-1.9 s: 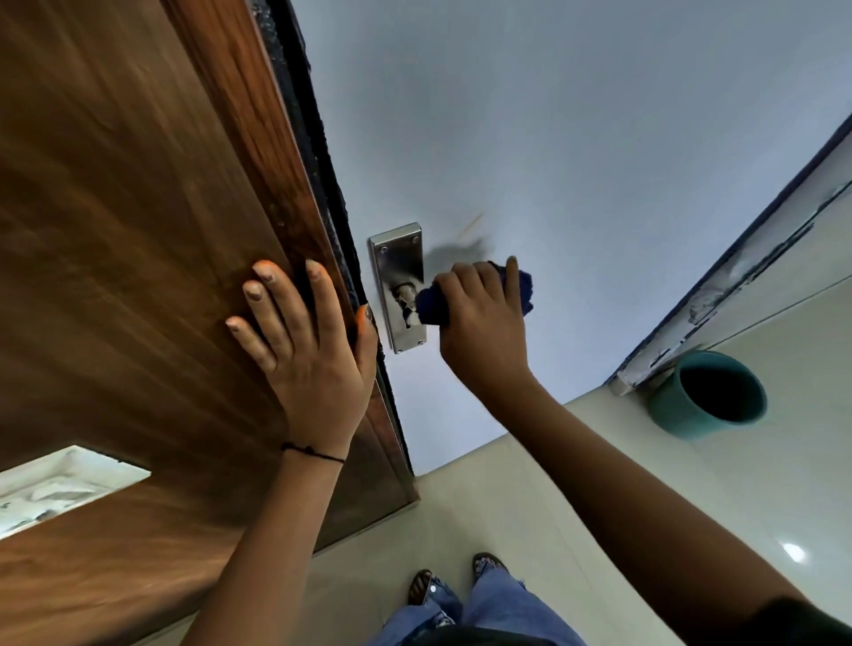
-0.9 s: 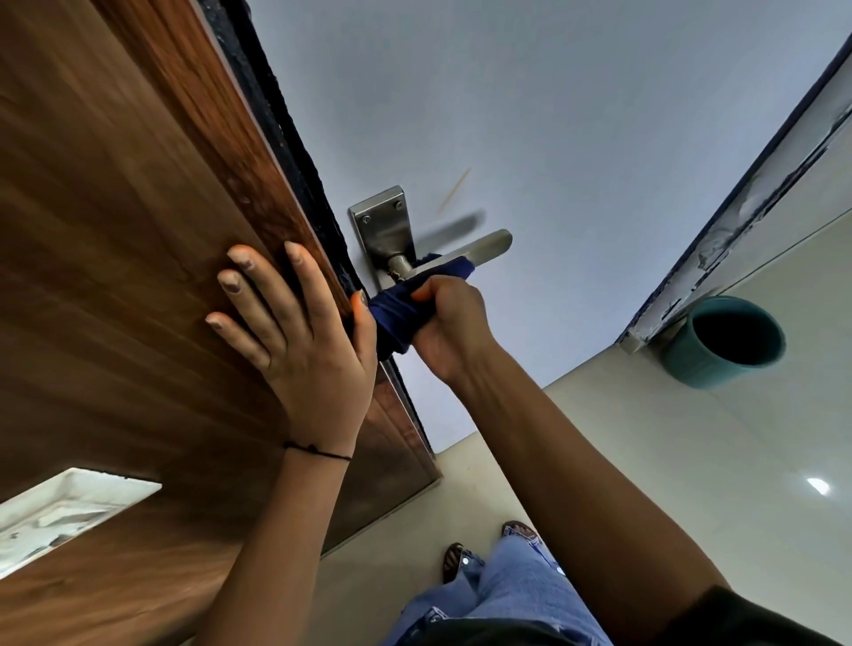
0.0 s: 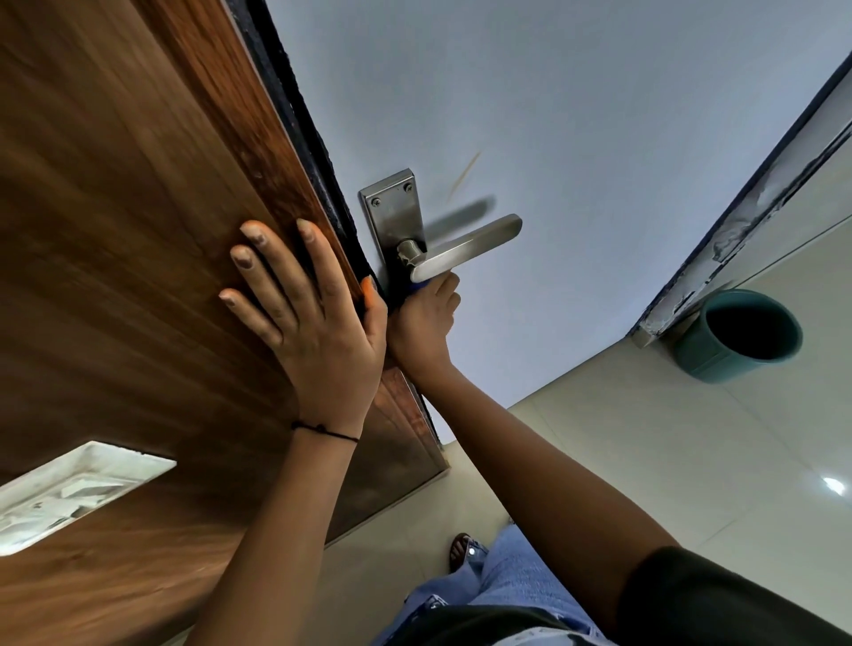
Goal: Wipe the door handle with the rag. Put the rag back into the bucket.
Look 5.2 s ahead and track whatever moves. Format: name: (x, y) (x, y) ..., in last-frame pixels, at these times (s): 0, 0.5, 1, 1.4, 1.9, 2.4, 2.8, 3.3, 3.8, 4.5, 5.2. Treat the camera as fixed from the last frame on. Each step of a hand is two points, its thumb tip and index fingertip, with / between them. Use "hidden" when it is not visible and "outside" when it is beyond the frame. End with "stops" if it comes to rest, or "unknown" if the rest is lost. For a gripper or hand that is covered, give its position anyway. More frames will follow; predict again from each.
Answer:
dark blue rag: (406, 290) (510, 280) (445, 260) (441, 260) (539, 278) (458, 301) (425, 308) (615, 328) outside outside (721, 343)
left hand: (355, 271)/(285, 229) (357, 272)/(290, 226) (357, 273)/(287, 226) (355, 272)/(286, 226) (357, 270)/(287, 224) (350, 271)/(274, 231) (354, 271)/(279, 231) (532, 292)/(516, 230) outside outside (717, 344)/(715, 342)
right hand: (397, 300)/(432, 269) (512, 297)/(544, 225) (449, 290)/(433, 249) (451, 297)/(431, 247) (539, 253)/(536, 254) (452, 289)/(468, 265) (409, 308)/(425, 276) (629, 311)/(619, 296) outside outside (735, 344)/(732, 345)

